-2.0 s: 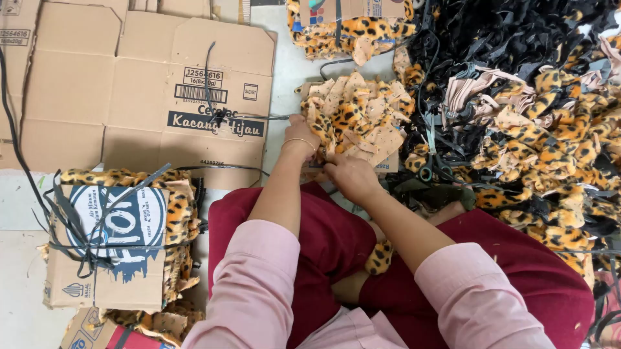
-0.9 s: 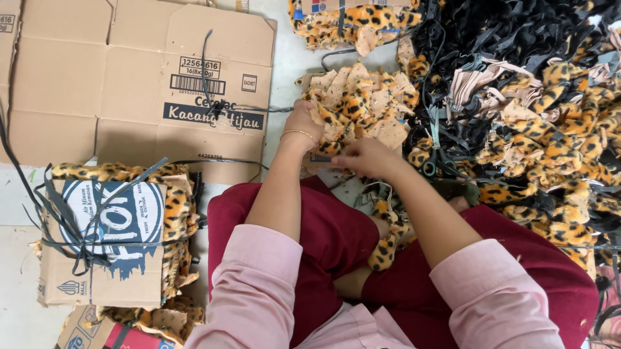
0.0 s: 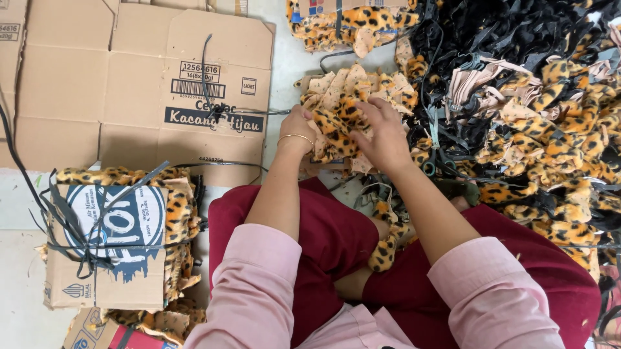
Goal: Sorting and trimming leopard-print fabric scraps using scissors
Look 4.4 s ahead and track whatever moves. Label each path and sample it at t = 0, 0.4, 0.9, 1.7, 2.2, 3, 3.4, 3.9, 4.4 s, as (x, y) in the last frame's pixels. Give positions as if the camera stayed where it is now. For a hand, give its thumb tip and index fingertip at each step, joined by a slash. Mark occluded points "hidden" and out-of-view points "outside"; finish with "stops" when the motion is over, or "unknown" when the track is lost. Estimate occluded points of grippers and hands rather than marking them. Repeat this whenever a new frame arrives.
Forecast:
leopard-print scrap with tan backing: (338, 128) (339, 128) (346, 120) (347, 116) (353, 95) (356, 109) (358, 123) (356, 133) (350, 125)
left hand: (311, 131)/(309, 123) (311, 127)/(312, 112) (322, 125)/(324, 125) (344, 115)/(340, 113) (329, 106)/(325, 99) (344, 127)/(346, 125) (355, 139)/(349, 119) (358, 159)/(350, 129) (337, 130)/(332, 111)
right hand: (353, 135)/(357, 105) (357, 125)/(359, 101) (364, 113)/(361, 100) (365, 133)/(355, 119) (366, 127)/(364, 120) (366, 127)/(364, 129) (363, 136)/(371, 125) (360, 151)/(357, 121) (366, 133)/(355, 110)

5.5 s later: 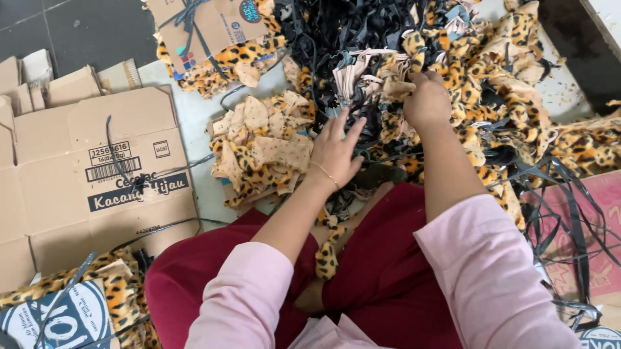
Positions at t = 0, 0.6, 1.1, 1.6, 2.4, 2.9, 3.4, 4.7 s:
leopard-print fabric strip: (399, 89) (357, 107) (372, 109) (387, 111) (251, 114) (249, 114) (246, 121) (264, 123)
left hand: (360, 160)/(363, 120) (391, 132)/(343, 92) (368, 120)/(367, 101) (379, 109)/(378, 95) (233, 137)/(228, 110) (231, 135)/(243, 127) (224, 131)/(221, 110) (265, 129)/(245, 97)
right hand: (408, 99)/(411, 79) (367, 117)/(361, 103) (399, 113)/(397, 112) (393, 98)/(384, 84) (282, 130)/(269, 116) (275, 125)/(271, 99) (279, 119)/(264, 107) (322, 74)/(321, 64)

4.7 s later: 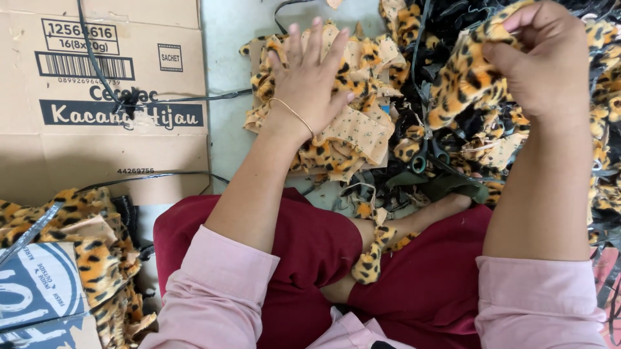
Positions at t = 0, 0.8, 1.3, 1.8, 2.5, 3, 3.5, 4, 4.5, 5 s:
large leopard-print fabric piece: (469, 75) (406, 113) stops
small leopard-print scrap: hidden (485, 77) (432, 80) (421, 79) (378, 74) (395, 73) (384, 91) (385, 92) (391, 65) (382, 86)
left hand: (355, 92)/(345, 30) (381, 107)/(392, 49) (368, 100)/(370, 44) (357, 99)/(359, 61) (357, 103)/(370, 84) (354, 107)/(363, 81) (361, 107)/(371, 78) (368, 105)/(383, 71) (370, 104)/(378, 82) (364, 100)/(367, 50)
right hand: (484, 44)/(503, 31) (507, 79)/(511, 75) (429, 92)/(426, 91) (428, 88)/(443, 92) (379, 88)/(382, 86) (418, 78)/(412, 78) (392, 105)/(392, 98) (394, 107)/(394, 97) (404, 79)/(407, 63) (402, 75)/(387, 80)

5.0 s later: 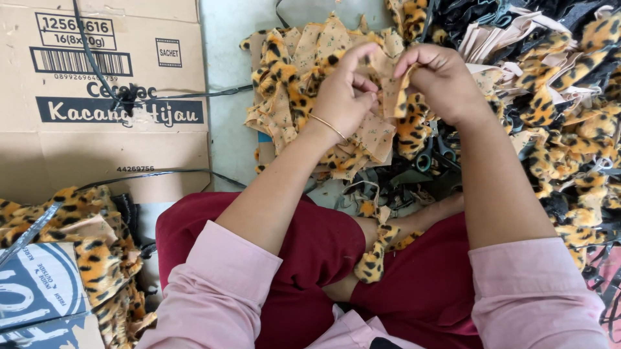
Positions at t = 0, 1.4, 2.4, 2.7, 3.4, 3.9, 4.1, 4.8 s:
leopard-print fabric scrap: hidden hidden (495, 87) (538, 90) (409, 100) (354, 70) (353, 76) (366, 82)
left hand: (371, 97)/(375, 45) (395, 112)/(392, 78) (445, 151)/(478, 114) (511, 150)/(544, 105) (401, 119)/(401, 84) (324, 64)/(317, 26) (326, 62)/(335, 32) (359, 99)/(365, 76)
right hand: (410, 71)/(395, 76) (396, 79)/(405, 68) (526, 100)/(526, 85) (541, 118)/(531, 108) (416, 75)/(436, 39) (378, 80)/(384, 60) (362, 97)/(366, 71) (377, 83)/(375, 58)

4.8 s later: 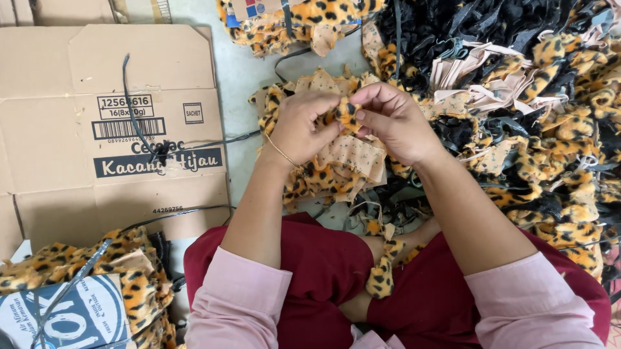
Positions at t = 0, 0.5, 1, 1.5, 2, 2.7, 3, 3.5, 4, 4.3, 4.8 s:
large leopard-print fabric piece: hidden hidden hidden hidden hidden (414, 120) (381, 127) (357, 114) (356, 103) (351, 117) (342, 112)
leopard-print fabric scrap: (344, 114) (326, 83) (334, 94) (331, 89) (333, 94) (333, 94) (333, 94) hidden hidden hidden hidden
left hand: (343, 128)/(344, 110) (303, 79)/(299, 78) (304, 96)/(285, 70) (332, 126)/(331, 95) (350, 132)/(352, 101) (384, 146)/(385, 101) (362, 140)/(365, 85) (322, 99)/(329, 88) (322, 128)/(337, 81) (318, 139)/(325, 104) (303, 125)/(319, 83)
right hand: (354, 114)/(350, 96) (368, 98)/(364, 74) (367, 104)/(365, 82) (335, 132)/(337, 99) (351, 132)/(353, 104) (412, 116)/(412, 103) (393, 104)/(397, 96) (378, 107)/(376, 73) (378, 129)/(370, 82) (379, 137)/(368, 97) (377, 143)/(365, 131)

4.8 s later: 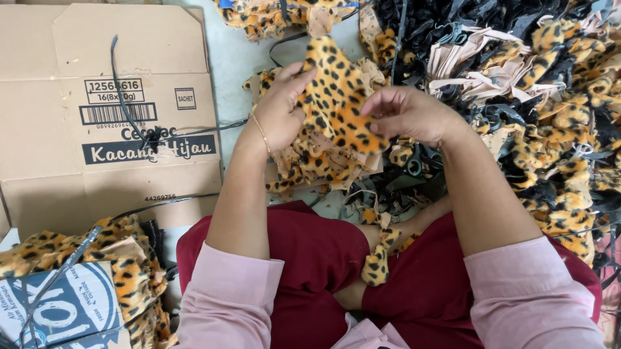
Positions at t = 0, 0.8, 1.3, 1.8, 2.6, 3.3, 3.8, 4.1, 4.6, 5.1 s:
large leopard-print fabric piece: (339, 97) (343, 108) (341, 100) (345, 104) (351, 99) (371, 130) (371, 130) (371, 130) (371, 130) hidden
leopard-print fabric strip: hidden hidden hidden hidden hidden hidden (461, 132) (517, 165) (458, 167) (403, 142)
left hand: (298, 111)/(316, 68) (339, 135)/(318, 133) (359, 163)/(358, 147) (381, 171)/(379, 161) (347, 140)/(331, 99) (487, 197)/(489, 146) (481, 219)/(490, 168) (543, 200)/(505, 128) (468, 146)/(456, 120) (406, 115)/(400, 80)
right hand: (374, 130)/(362, 118) (372, 98)/(375, 100) (363, 99)/(371, 91) (369, 90)/(379, 83) (352, 127)/(344, 102) (513, 132)/(513, 110) (481, 120)/(478, 117) (527, 149)/(520, 131) (502, 138)/(502, 114) (437, 162)/(430, 147)

